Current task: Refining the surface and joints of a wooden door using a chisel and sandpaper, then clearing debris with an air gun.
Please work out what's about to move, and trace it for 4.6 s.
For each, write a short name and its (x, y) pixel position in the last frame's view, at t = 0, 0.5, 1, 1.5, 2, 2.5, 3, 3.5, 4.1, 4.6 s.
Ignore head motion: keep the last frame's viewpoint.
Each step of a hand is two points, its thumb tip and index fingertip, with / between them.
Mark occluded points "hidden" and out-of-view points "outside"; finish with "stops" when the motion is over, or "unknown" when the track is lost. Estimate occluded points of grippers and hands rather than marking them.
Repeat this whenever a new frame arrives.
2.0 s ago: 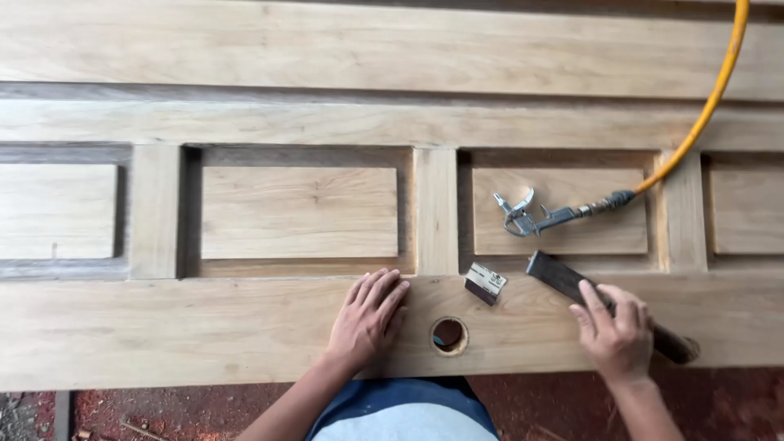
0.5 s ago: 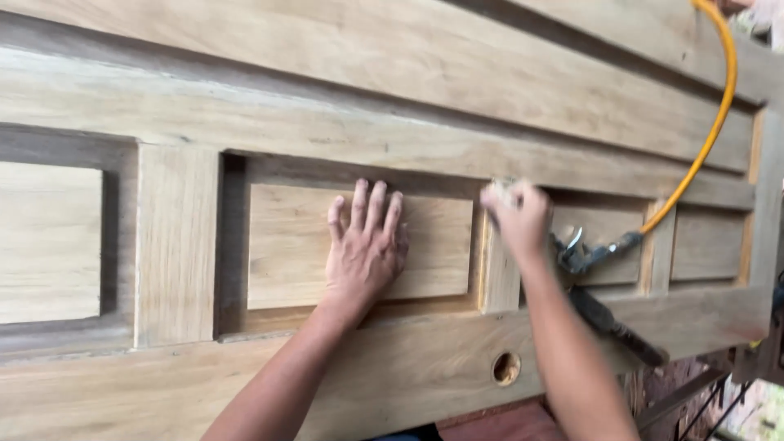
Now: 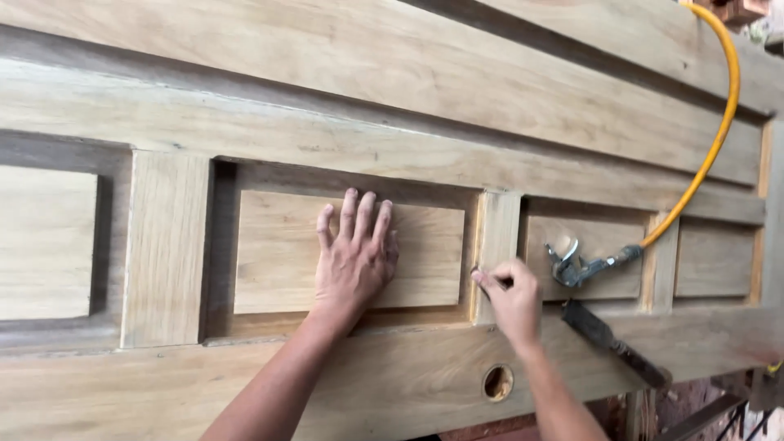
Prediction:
folded piece of sandpaper: (489, 283) (497, 216) (491, 293) (489, 294) (489, 263) (495, 280) (497, 293) (491, 290) (480, 287) hidden
left hand: (390, 237)/(387, 205) (393, 242)/(390, 214) (391, 235)/(383, 209) (387, 237)/(381, 212) (484, 258)/(486, 244) (468, 298)/(472, 260) (480, 304)/(484, 279) (499, 298)/(482, 264) (473, 298)/(463, 279) (473, 301)/(473, 262)
right hand: (471, 275)/(492, 280) (477, 218)/(502, 220) (476, 282)/(492, 292) (464, 280)/(484, 299) (484, 263)/(481, 255) (546, 143)/(545, 141) (547, 147)/(542, 148) (549, 151)/(548, 158) (543, 148)/(542, 154) (543, 147)/(542, 150)

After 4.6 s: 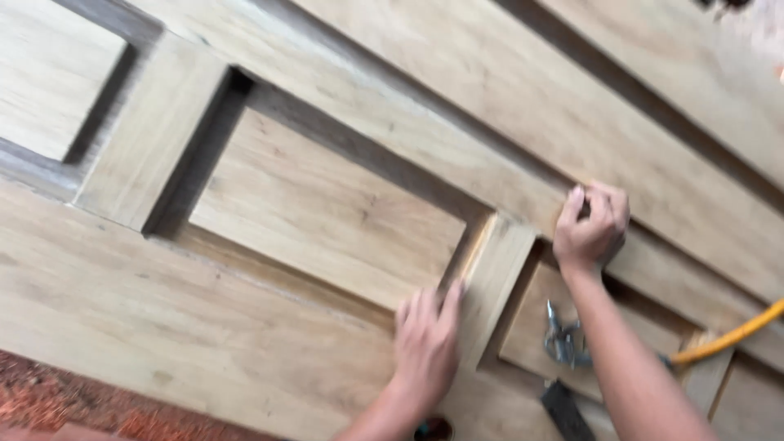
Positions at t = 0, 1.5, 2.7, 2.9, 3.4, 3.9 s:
left hand: (440, 323)/(455, 281) (459, 271)/(473, 237) (453, 277)/(465, 251) (462, 260)/(480, 219) (467, 260)/(480, 216) (468, 254)/(482, 215)

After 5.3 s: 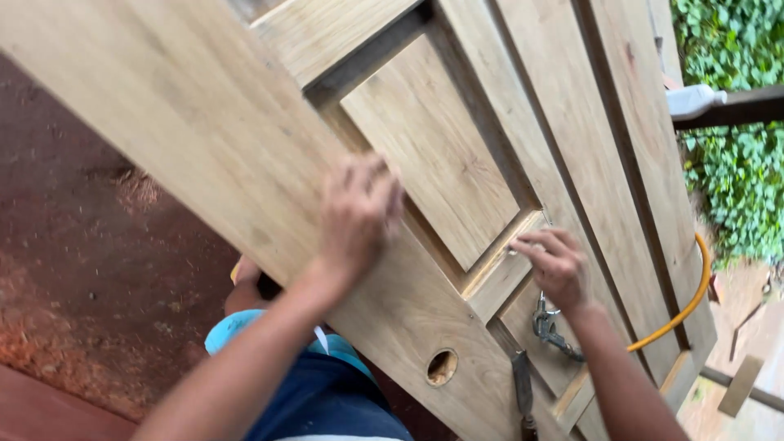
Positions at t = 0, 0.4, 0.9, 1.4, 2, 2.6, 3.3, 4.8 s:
left hand: (394, 189)/(394, 178) (384, 175)/(381, 174) (371, 177)/(377, 169) (381, 166)/(380, 155) (384, 166)/(381, 162) (393, 167)/(386, 166) (394, 173)/(385, 175) (375, 169)/(376, 167)
right hand: (528, 246)/(514, 245) (508, 255)/(491, 264) (485, 283)/(483, 291) (484, 284)/(462, 293) (501, 262)/(495, 260) (503, 267)/(491, 271) (532, 233)/(510, 247) (518, 254)/(489, 265)

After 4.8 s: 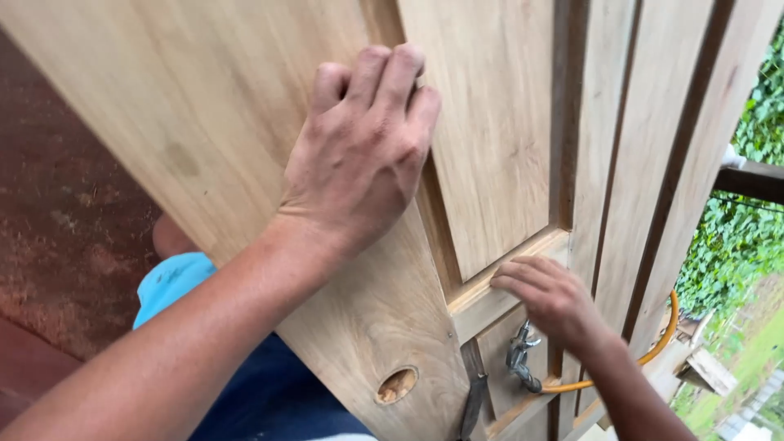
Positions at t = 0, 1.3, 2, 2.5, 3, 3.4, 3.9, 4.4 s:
wide chisel with wooden handle: (470, 414) (470, 414) (470, 414) (470, 414) (470, 414) (470, 414) outside (438, 426)
folded piece of sandpaper: hidden (620, 297) (519, 313) (487, 309) (473, 314) (450, 387) stops
left hand: (407, 112)/(407, 110) (450, 121)/(441, 117) (482, 165)/(470, 158) (487, 176)/(478, 169) (485, 186)/(485, 181) (462, 344)/(485, 319) (476, 366)/(483, 346) (444, 358)/(474, 341)
right hand: (527, 279)/(489, 282) (639, 288)/(630, 282) (525, 297)/(527, 317) (493, 290)/(500, 310) (483, 296)/(486, 317) (463, 394)/(476, 392) outside (441, 436)/(454, 400)

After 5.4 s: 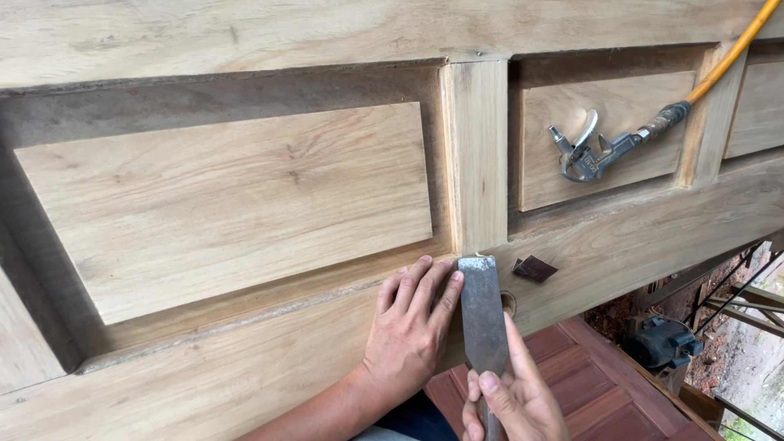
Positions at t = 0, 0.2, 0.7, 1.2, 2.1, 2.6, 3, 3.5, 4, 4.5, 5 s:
wide chisel with wooden handle: (488, 358) (485, 359) (489, 354) (477, 362) (455, 359) (490, 361) (477, 358) (479, 351) (478, 347) (468, 351) (607, 347)
left hand: (450, 314)/(460, 275) (450, 310)/(457, 274) (449, 310)/(459, 266) (450, 314)/(454, 277) (443, 307)/(446, 266) (439, 302)/(450, 258) (449, 307)/(456, 266) (453, 308)/(455, 262) (449, 302)/(456, 261) (450, 300)/(454, 257) (466, 284)/(464, 235)
right hand: (482, 380)/(508, 311) (478, 378)/(507, 308) (475, 374)/(514, 305) (470, 377)/(501, 310) (439, 365)/(493, 304) (491, 378)/(511, 308) (481, 368)/(497, 304) (484, 362)/(498, 296) (480, 363)/(494, 294) (463, 351)/(501, 295) (622, 354)/(632, 279)

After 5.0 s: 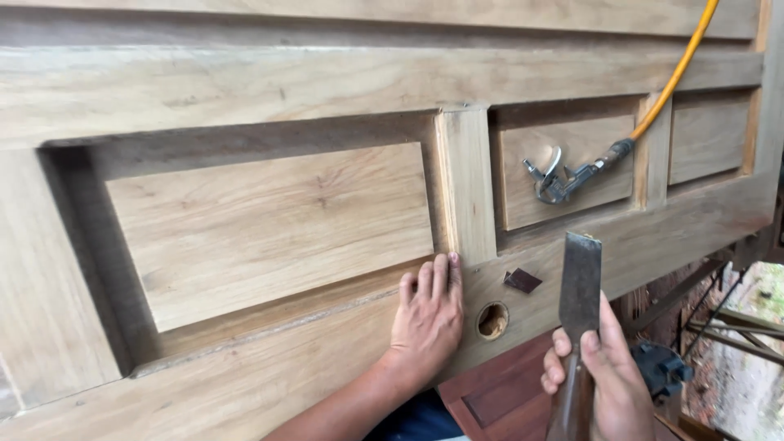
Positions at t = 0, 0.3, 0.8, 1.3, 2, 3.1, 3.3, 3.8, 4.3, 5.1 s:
wide chisel with wooden handle: (577, 337) (597, 322) (603, 268) (580, 260) (489, 249) (472, 237) (473, 234) (473, 225) (506, 220) (476, 237)
left hand: (458, 297)/(454, 255) (462, 299)/(448, 262) (463, 324)/(485, 296) (475, 260)/(443, 225) (445, 226)/(447, 177) (454, 216)/(441, 165) (455, 214)/(440, 160) (455, 203)/(440, 155) (443, 199)/(441, 152) (459, 223)/(443, 163)
right hand: (588, 338)/(592, 281) (587, 321)/(588, 316) (585, 263)/(587, 239) (567, 265)/(569, 232) (475, 235)/(491, 175) (463, 220)/(483, 166) (463, 215)/(483, 159) (463, 208)/(480, 154) (499, 203)/(529, 146) (467, 220)/(484, 161)

